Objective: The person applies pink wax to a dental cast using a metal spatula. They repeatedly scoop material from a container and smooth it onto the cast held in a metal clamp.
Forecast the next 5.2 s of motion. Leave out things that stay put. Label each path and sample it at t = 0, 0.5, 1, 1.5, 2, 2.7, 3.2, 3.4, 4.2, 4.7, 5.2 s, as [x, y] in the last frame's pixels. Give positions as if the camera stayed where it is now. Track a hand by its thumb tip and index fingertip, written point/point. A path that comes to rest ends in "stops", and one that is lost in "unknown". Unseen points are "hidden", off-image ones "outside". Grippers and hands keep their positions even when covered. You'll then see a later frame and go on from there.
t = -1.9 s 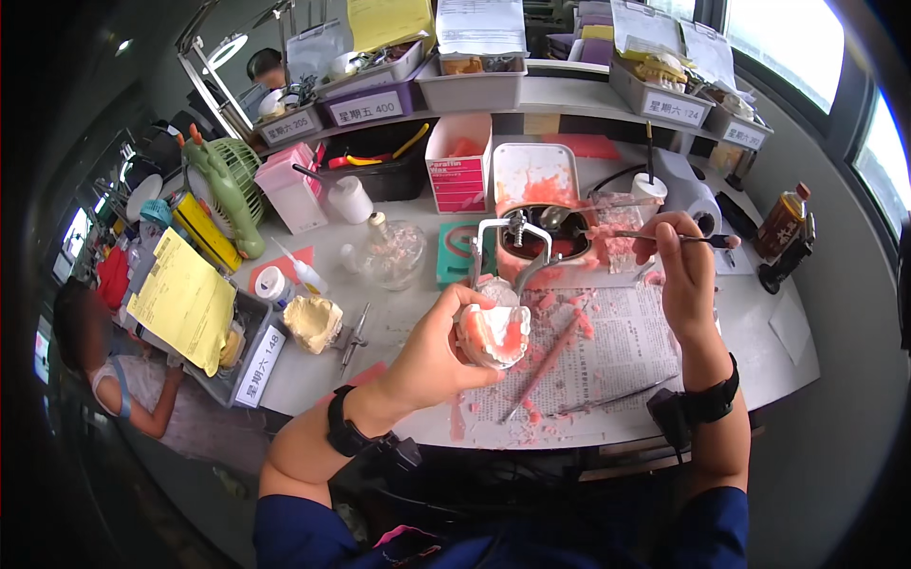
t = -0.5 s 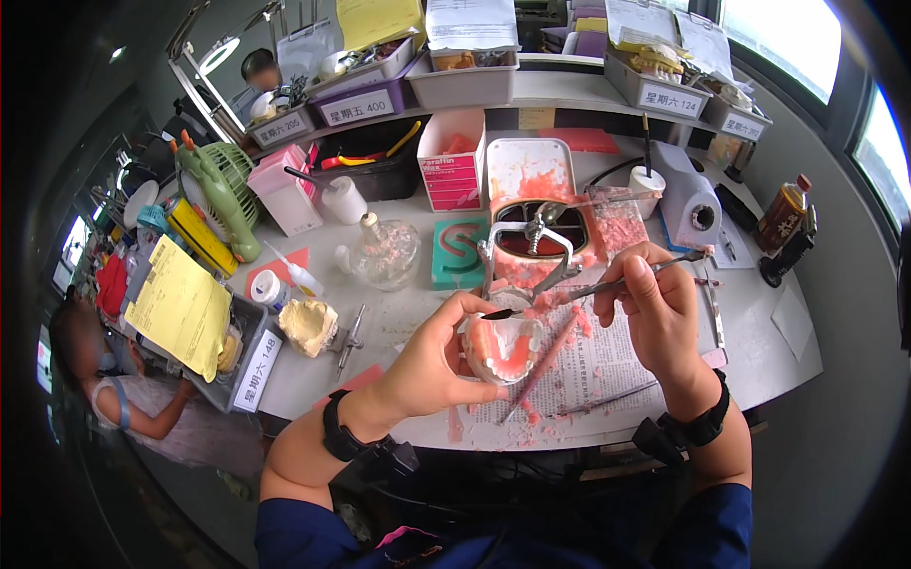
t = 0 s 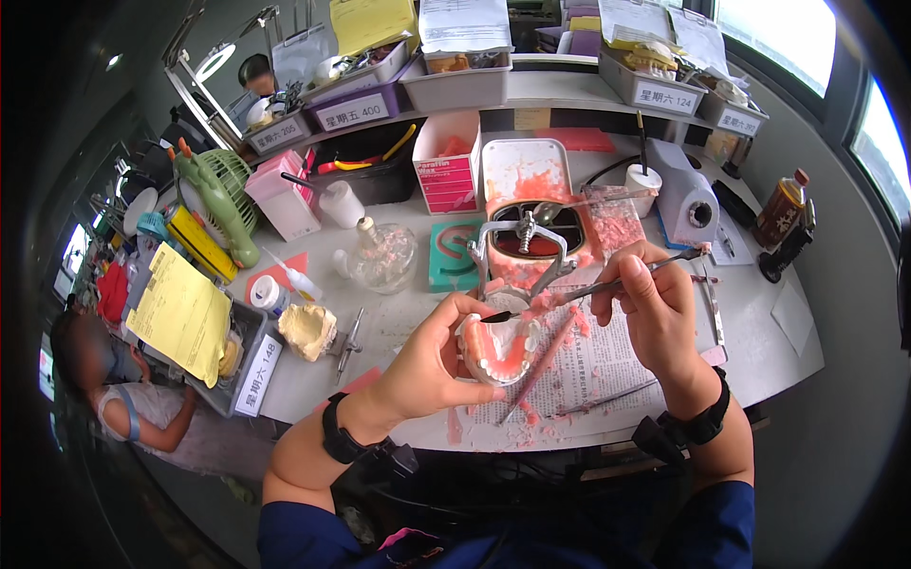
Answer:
white dental cast with pink wax on metal articulator: [501, 339] [500, 346] [500, 368] [449, 298] [451, 292] [459, 293] [474, 296] [475, 306] [478, 319] stops
wax-coated double-ended metal spoon spatula: [598, 287] [686, 227] [659, 252] [584, 345] [584, 345] [584, 345] [584, 345] [584, 345] hidden hidden hidden
flat-handled steel wax knife: [712, 306] [712, 306] [712, 306] [712, 306] [715, 316] [732, 209] [629, 232] [564, 307] [538, 346] [540, 358] [550, 357]
left hand: [501, 396]/[495, 315] [502, 407]/[502, 323] [501, 415]/[523, 340] [382, 270]/[451, 249] [391, 261]/[471, 269] [386, 256]/[482, 280] [419, 262]/[498, 282] [422, 262]/[505, 281] [431, 274]/[505, 295] stops
right hand: [633, 258]/[606, 281] [719, 207]/[699, 217] [658, 254]/[650, 251] [602, 331]/[582, 317] [721, 293]/[708, 290] [717, 202]/[711, 206] [579, 222]/[573, 214] [533, 297]/[519, 277] [512, 323]/[510, 310] [516, 328]/[520, 319] [516, 335]/[521, 324]

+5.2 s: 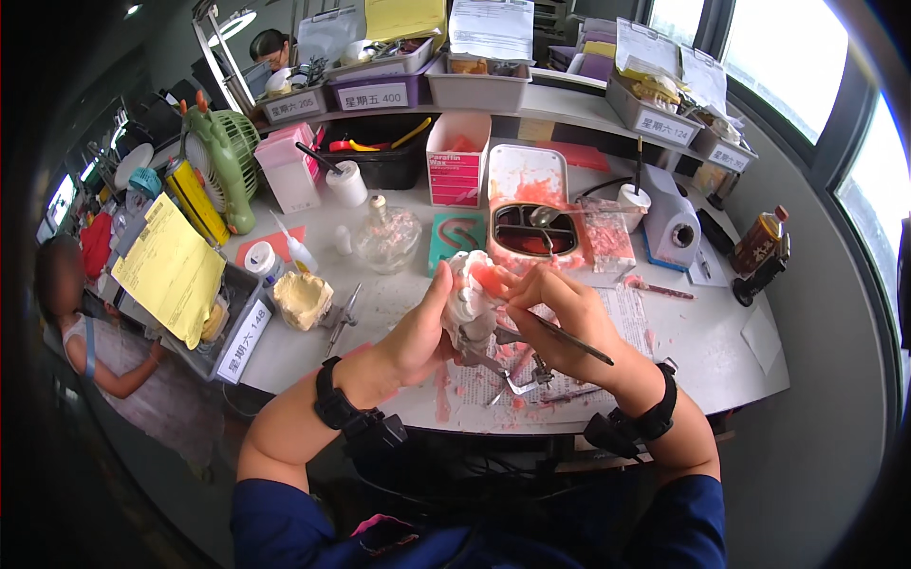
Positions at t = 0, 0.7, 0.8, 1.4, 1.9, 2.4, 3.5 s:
flat-handled steel wax knife: [557, 330] [548, 331] [545, 333] [561, 342] [569, 347] [577, 341] [559, 341]
left hand: [438, 260]/[499, 287] [438, 261]/[502, 289] [437, 262]/[502, 290] [431, 256]/[494, 290] [425, 248]/[494, 287] [421, 246]/[493, 284] [429, 252]/[491, 295]
right hand: [515, 319]/[522, 307] [511, 313]/[517, 303] [512, 312]/[517, 305] [517, 322]/[526, 313] [522, 338]/[534, 324] [533, 333]/[533, 317] [522, 340]/[511, 311]

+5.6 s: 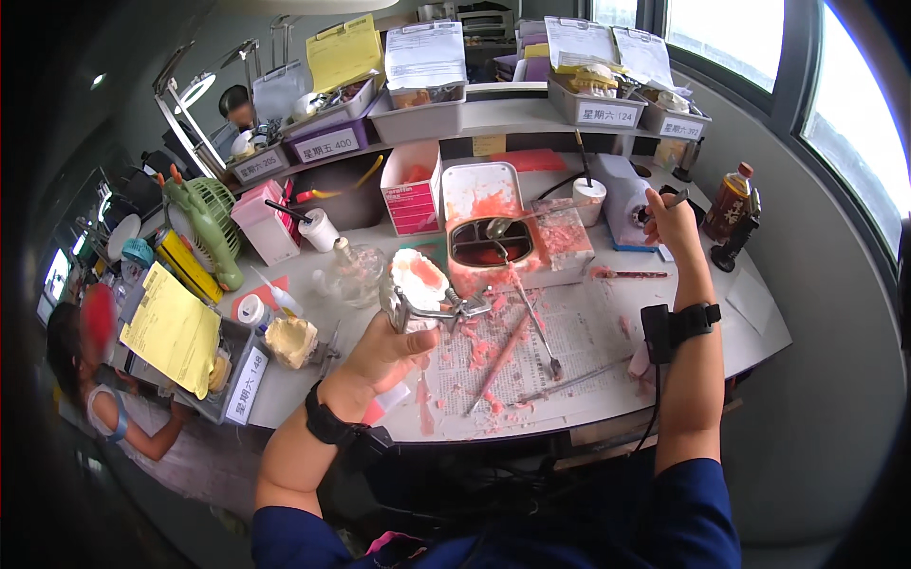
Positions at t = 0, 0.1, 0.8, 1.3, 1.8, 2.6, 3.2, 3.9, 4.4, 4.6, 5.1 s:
white dental cast with pink wax on metal articulator: [417, 287] [426, 289] [438, 318] [440, 326] [440, 326] [435, 322] [430, 319] [427, 308] [429, 308] [432, 309] [429, 300]
flat-handled steel wax knife: [666, 205] [672, 205] [567, 277] [525, 321] [519, 322] [517, 336] [521, 340] [548, 314] [524, 312] [522, 320] [580, 265]
left hand: [415, 332]/[444, 306] [393, 300]/[443, 300] [421, 334]/[464, 312] [411, 295]/[460, 338] [409, 293]/[460, 344] [389, 284]/[460, 326] [389, 287]/[457, 319] [374, 274]/[459, 304] [400, 325]/[453, 289] [403, 327]/[453, 293] [413, 322]/[451, 289]
right hand: [648, 190]/[649, 214] [647, 197]/[653, 216] [513, 298]/[512, 283] [484, 343]/[490, 333] [481, 345]/[485, 340] [480, 339]/[479, 333] [473, 339]/[486, 333] [499, 302]/[505, 289] [474, 324]/[487, 316] [476, 331]/[486, 321] [502, 287]/[506, 273]

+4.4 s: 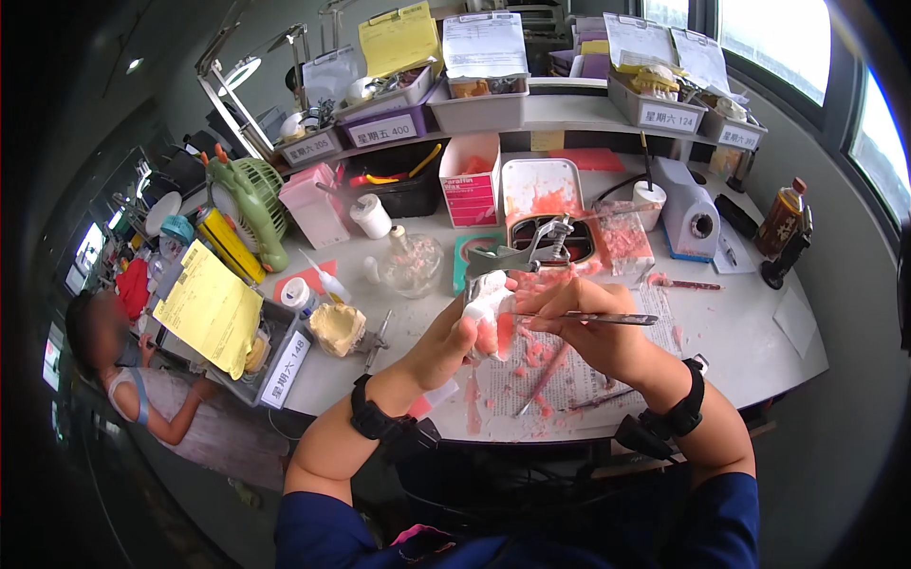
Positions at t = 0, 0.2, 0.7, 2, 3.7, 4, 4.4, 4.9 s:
flat-handled steel wax knife: [587, 317] [584, 325] [648, 274] [586, 335] [592, 343] [593, 345] [613, 302] [601, 352]
left hand: [461, 323]/[511, 287] [463, 325]/[511, 291] [471, 319]/[509, 287] [517, 365]/[489, 275] [513, 373]/[489, 280] [514, 373]/[490, 279] [513, 362]/[481, 265] [517, 378]/[494, 264]
right hand: [534, 326]/[549, 319] [535, 333]/[547, 323] [568, 290]/[574, 276] [543, 327]/[547, 322] [553, 335]/[554, 333] [553, 339]/[556, 337] [565, 281]/[579, 263] [547, 328]/[559, 307]

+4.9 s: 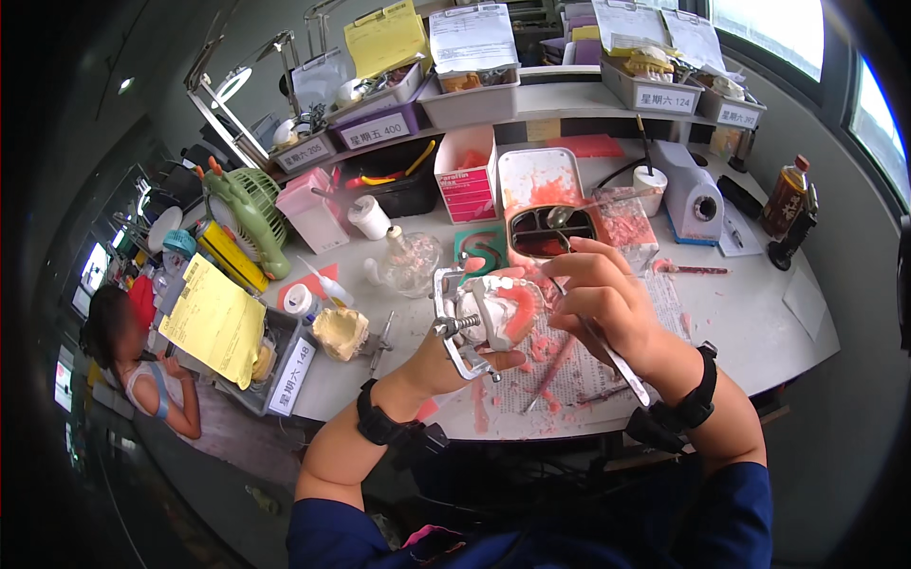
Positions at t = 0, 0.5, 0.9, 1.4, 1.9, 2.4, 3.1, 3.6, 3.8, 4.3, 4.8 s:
white dental cast with pink wax on metal articulator: [491, 312] [481, 287] [484, 289] [499, 311] [500, 310] [497, 306] stops
flat-handled steel wax knife: [605, 346] [727, 186] [713, 187] [599, 299] [596, 305] [589, 309] [594, 298] [594, 294] [598, 289] [606, 281] [602, 293]
left hand: [522, 374]/[492, 260] [493, 359]/[461, 247] [493, 357]/[470, 246] [504, 351]/[498, 269] [505, 379]/[493, 262] [510, 393]/[484, 262] [512, 390]/[477, 259] [512, 393]/[474, 261] [507, 402]/[476, 262] [514, 387]/[488, 265] [519, 381]/[480, 270]
right hand: [549, 323]/[559, 302] [711, 184]/[715, 188] [687, 184]/[686, 175] [549, 308]/[555, 299] [554, 303]/[556, 298] [547, 304]/[555, 296] [545, 291]/[555, 291] [542, 290]/[552, 291] [544, 289]/[559, 288] stops

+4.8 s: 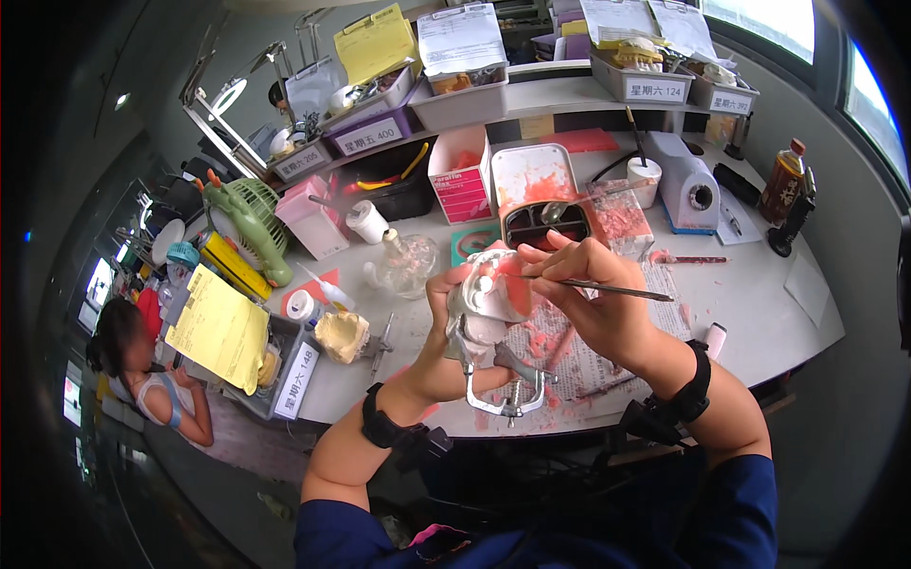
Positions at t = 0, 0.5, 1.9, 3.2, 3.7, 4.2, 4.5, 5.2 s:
white dental cast with pink wax on metal articulator: [491, 297] [487, 298] [482, 292] [478, 288] [480, 290] [478, 286] [475, 285] [501, 306]
flat-handled steel wax knife: [595, 286] [585, 306] [587, 296] [574, 294] [557, 300] [611, 259] [624, 260] hidden
left hand: [517, 377]/[473, 268] [517, 375]/[468, 269] [533, 357]/[467, 280] [530, 355]/[462, 278] [529, 353]/[461, 276] [527, 355]/[463, 273] [517, 351]/[454, 272] [530, 361]/[488, 294]
right hand: [537, 288]/[550, 278] [530, 291]/[537, 287] [527, 286]/[543, 278] [523, 286]/[535, 281] [512, 298]/[531, 288] [576, 262]/[588, 256] [647, 280]/[649, 266] [524, 304]/[542, 288]

